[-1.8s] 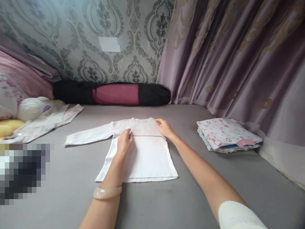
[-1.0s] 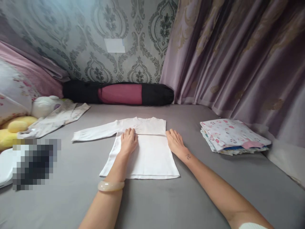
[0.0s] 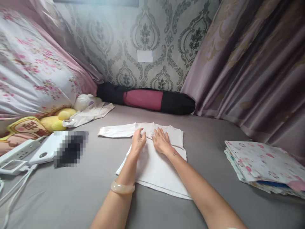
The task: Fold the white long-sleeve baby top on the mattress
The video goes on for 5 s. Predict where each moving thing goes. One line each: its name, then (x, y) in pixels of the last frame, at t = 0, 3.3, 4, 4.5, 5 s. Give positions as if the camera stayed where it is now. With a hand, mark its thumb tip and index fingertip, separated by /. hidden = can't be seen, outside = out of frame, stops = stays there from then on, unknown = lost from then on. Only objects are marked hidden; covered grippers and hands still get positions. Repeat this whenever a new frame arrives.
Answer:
left hand: (143, 133)/(143, 129) (144, 138)/(147, 133) (156, 134)/(157, 130) (157, 135)/(156, 130) (156, 134)/(152, 128)
right hand: (153, 136)/(156, 130) (170, 134)/(169, 129) (160, 135)/(161, 129) (159, 137)/(158, 130) (162, 136)/(165, 130)

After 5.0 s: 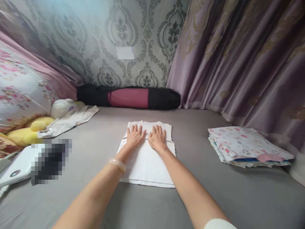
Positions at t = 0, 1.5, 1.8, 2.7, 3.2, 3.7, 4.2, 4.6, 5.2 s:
left hand: (145, 131)/(141, 126) (144, 129)/(143, 122) (144, 129)/(143, 123) (147, 135)/(147, 129) (138, 141)/(138, 133) (126, 138)/(123, 132) (124, 144)/(121, 147) (124, 151)/(119, 152) (115, 170)/(119, 159)
right hand: (151, 133)/(153, 126) (154, 131)/(156, 123) (155, 131)/(157, 123) (148, 136)/(147, 129) (157, 142)/(156, 134) (175, 137)/(173, 137) (172, 142)/(173, 144) (173, 148)/(173, 146) (182, 186)/(172, 171)

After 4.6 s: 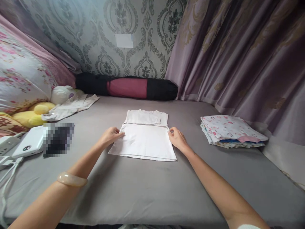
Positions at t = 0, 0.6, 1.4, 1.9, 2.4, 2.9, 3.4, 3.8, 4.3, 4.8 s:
white long-sleeve baby top: (145, 134) (146, 134) (146, 141) (147, 133) (149, 129) (149, 128) (149, 128) stops
left hand: (125, 133)/(120, 135) (118, 144)/(121, 138) (109, 157)/(116, 155) (122, 126)/(121, 132) (126, 117)/(127, 119) (128, 116)/(128, 118) (128, 117)/(127, 120) (129, 118)/(127, 119) (144, 124)/(144, 120) (146, 126)/(147, 121)
right hand: (169, 132)/(169, 131) (175, 159)/(167, 148) (189, 161)/(177, 159) (175, 130)/(175, 135) (169, 121)/(170, 122) (170, 120)/(170, 122) (171, 121)/(172, 123) (171, 121)/(172, 122) (152, 122)/(150, 119) (148, 126)/(148, 119)

